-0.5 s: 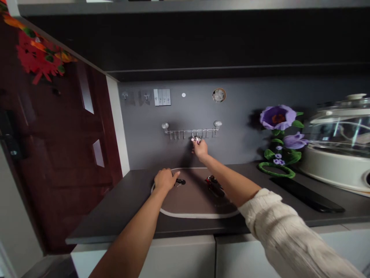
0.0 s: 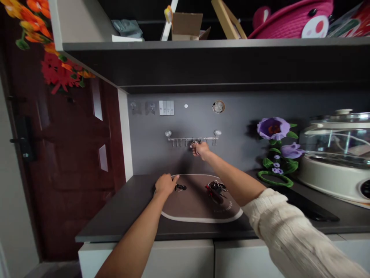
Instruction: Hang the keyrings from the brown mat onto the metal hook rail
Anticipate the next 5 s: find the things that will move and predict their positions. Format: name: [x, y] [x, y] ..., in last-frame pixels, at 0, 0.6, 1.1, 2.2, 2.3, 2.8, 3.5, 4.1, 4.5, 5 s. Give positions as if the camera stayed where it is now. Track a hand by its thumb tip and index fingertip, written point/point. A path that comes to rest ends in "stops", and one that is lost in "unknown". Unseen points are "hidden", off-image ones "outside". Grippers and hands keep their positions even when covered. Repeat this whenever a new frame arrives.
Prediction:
keyring with pink loop strap: [194, 147] [193, 194] stops
keyring with brass pendant: hidden [179, 189] hidden [171, 184] [171, 184] [171, 184] [171, 177] [176, 179] [176, 179] [173, 181]
left hand: [178, 175]/[171, 180] [183, 174]/[179, 174] [169, 168]/[168, 188] [169, 176]/[169, 177] [170, 177]/[170, 179] [171, 178]/[173, 179] [170, 170]/[171, 169] [176, 174]/[178, 171] [175, 172]/[177, 171] [175, 170]/[176, 171]
right hand: [192, 145]/[193, 147] [192, 186]/[197, 186] [216, 166]/[218, 185] [181, 176]/[178, 175] [180, 176]/[178, 175] [180, 178]/[177, 178] [175, 173]/[174, 176] [179, 169]/[179, 171] stops

